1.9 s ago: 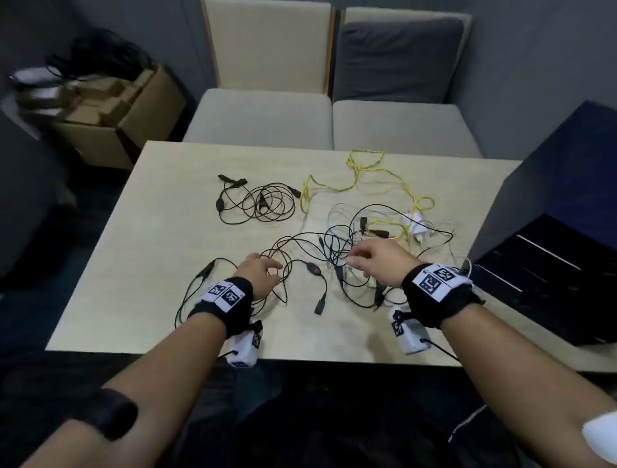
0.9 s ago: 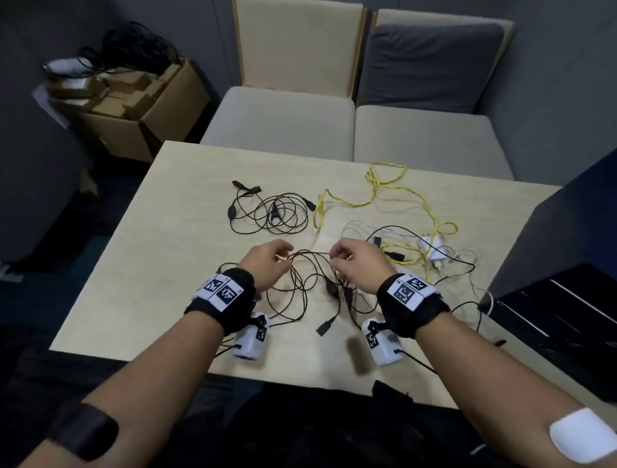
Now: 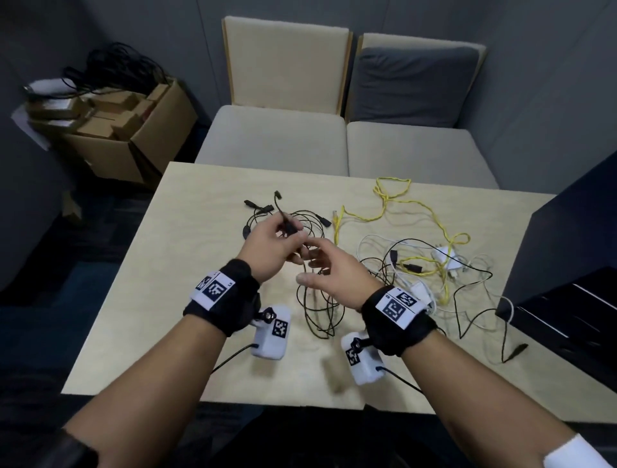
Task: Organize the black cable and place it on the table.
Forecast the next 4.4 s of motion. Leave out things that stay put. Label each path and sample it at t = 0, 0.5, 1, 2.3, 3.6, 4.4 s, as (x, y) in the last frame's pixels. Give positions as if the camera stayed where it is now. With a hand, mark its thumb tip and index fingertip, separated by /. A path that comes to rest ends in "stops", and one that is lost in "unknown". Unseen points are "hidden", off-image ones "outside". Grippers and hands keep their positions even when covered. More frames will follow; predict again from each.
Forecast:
black cable with inline controls: (308, 270) (359, 195) (412, 192) (325, 178) (283, 201) (298, 268)
left hand: (303, 233)/(299, 230) (349, 199)/(320, 170) (353, 150)/(367, 171) (317, 124)/(327, 144) (233, 132)/(253, 139) (308, 262)/(298, 243)
right hand: (294, 277)/(300, 243) (382, 197)/(366, 207) (443, 226)/(450, 237) (344, 266)/(354, 280) (374, 186)/(387, 199) (313, 278)/(309, 254)

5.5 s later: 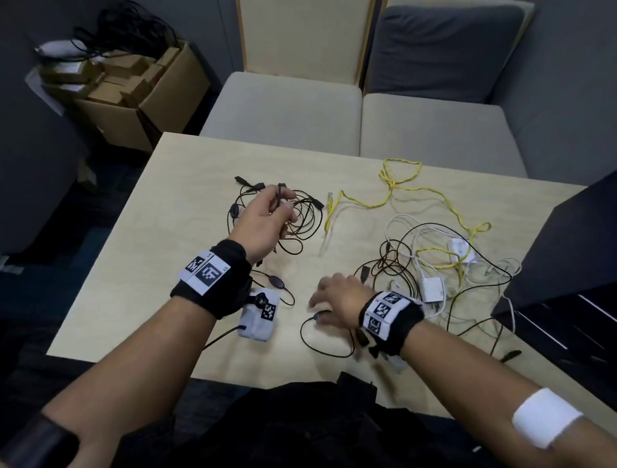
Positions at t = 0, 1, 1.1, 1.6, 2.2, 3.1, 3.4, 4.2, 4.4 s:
black cable with inline controls: (281, 227) (296, 231) (300, 220) (295, 195) (330, 210) (366, 185) (354, 178) (337, 172) (333, 184)
black cable with red-button control: (342, 323) (371, 303) stops
left hand: (288, 201)/(294, 198) (300, 191)/(306, 214) (288, 177)/(302, 200) (253, 139)/(272, 108) (310, 142)/(304, 117) (379, 179)/(400, 162) (362, 154)/(379, 127) (331, 113)/(321, 82) (338, 125)/(332, 83)
right hand: (313, 318)/(307, 303) (308, 212)/(318, 173) (302, 205)/(298, 199) (329, 206)/(324, 216) (352, 259)/(344, 256) (391, 139)/(407, 158) (392, 163)/(388, 181) (357, 218)/(353, 231) (347, 233)/(352, 241)

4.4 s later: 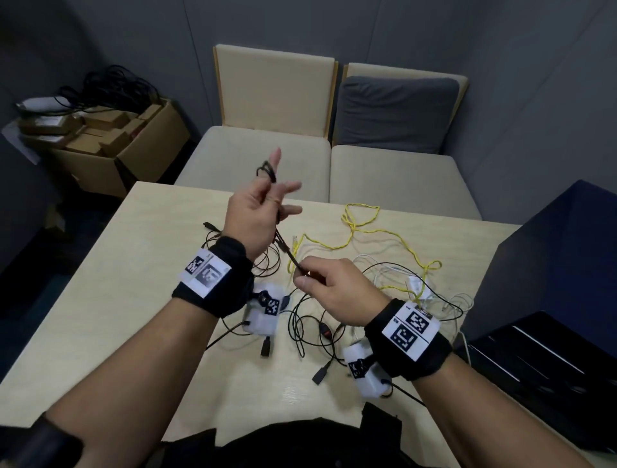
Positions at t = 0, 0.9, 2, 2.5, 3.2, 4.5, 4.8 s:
black cable with inline controls: (280, 232) (273, 233) (207, 221) (241, 231) (240, 212) (245, 233) (253, 241)
left hand: (282, 181)/(275, 148) (265, 223)/(299, 219) (213, 194)/(202, 159) (237, 211)/(255, 244) (217, 194)/(246, 188) (241, 224)/(250, 234) (242, 220)/(270, 225)
right hand: (295, 276)/(301, 283) (298, 187)/(310, 202) (226, 269)/(235, 283) (243, 209)/(250, 219) (274, 209)/(270, 226) (258, 196)/(269, 206) (265, 197)/(268, 211)

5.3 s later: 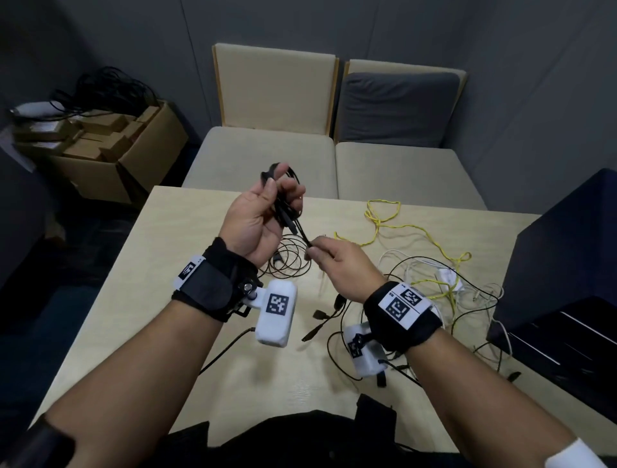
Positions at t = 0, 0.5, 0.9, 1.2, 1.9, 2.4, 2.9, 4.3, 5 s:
black cable with inline controls: (286, 207) (268, 206) (291, 236) (308, 240) (315, 250) (317, 252) (314, 250) (306, 239) (310, 239)
left hand: (272, 180)/(287, 167) (265, 182)/(263, 169) (292, 227)/(304, 216) (305, 229)/(320, 242) (300, 214)/(310, 233) (301, 220)/(307, 236) (297, 219)/(310, 222) (293, 202)/(299, 213) (293, 208)/(301, 218)
right hand: (309, 249)/(307, 259) (293, 276)/(297, 283) (312, 235)/(307, 240) (321, 217)/(317, 220) (316, 230)/(316, 235) (311, 227)/(311, 228) (315, 238)/(313, 232) (323, 235)/(315, 219) (319, 252)/(322, 231)

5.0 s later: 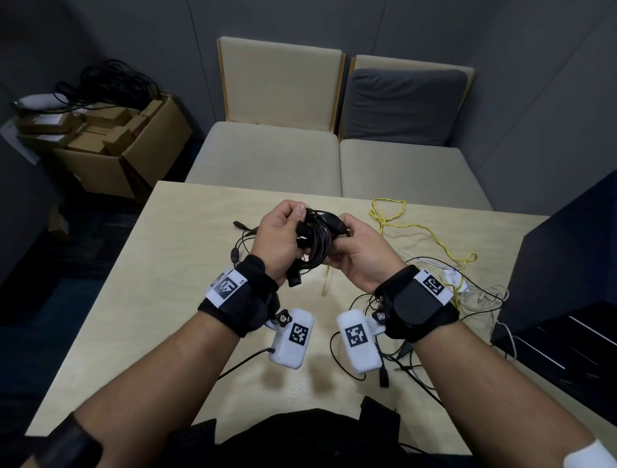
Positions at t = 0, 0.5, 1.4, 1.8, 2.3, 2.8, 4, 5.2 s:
black cable with inline controls: (316, 238) (310, 243) (304, 242) (305, 242) (306, 243) (301, 238) (326, 239) (321, 241)
left hand: (299, 206)/(308, 217) (295, 210)/(301, 220) (296, 209)/(305, 216) (294, 209)/(301, 217) (290, 212)/(297, 218) (276, 206)/(283, 211) (318, 221)/(319, 206) (314, 234)/(317, 236)
right hand: (325, 251)/(328, 231) (323, 248)/(302, 232) (310, 249)/(293, 230) (315, 246)/(293, 237) (307, 265)/(294, 244) (317, 245)/(312, 240) (331, 245)/(332, 248) (358, 246)/(365, 237)

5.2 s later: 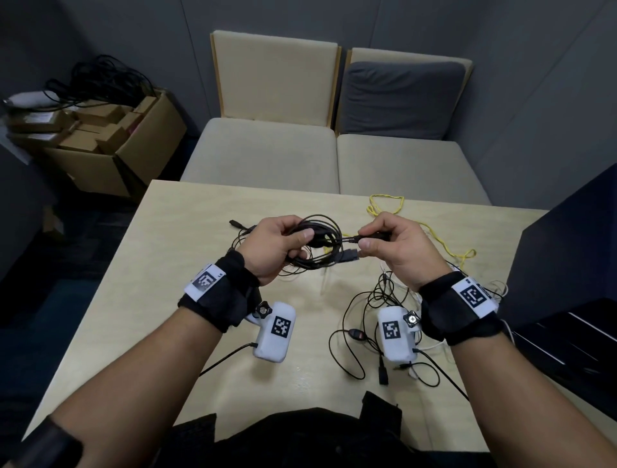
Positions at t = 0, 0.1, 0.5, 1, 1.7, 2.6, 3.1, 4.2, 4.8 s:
black cable with inline controls: (318, 241) (317, 235) (325, 228) (327, 223) (326, 230) (323, 227) (323, 227) (319, 231) (335, 245)
left hand: (310, 234)/(314, 236) (307, 226)/(313, 228) (314, 219)/(319, 218) (318, 215)/(321, 212) (319, 218)/(324, 216) (317, 220)/(315, 216) (324, 221)/(321, 217) (316, 218)/(310, 204) (323, 216)/(336, 218)
right hand: (356, 245)/(363, 237) (355, 242)/(360, 235) (342, 244)/(344, 235) (342, 237)/(334, 227) (342, 233)/(342, 231) (319, 252)/(326, 224) (324, 236)/(331, 230) (329, 261)/(344, 252) (347, 242)/(343, 233)

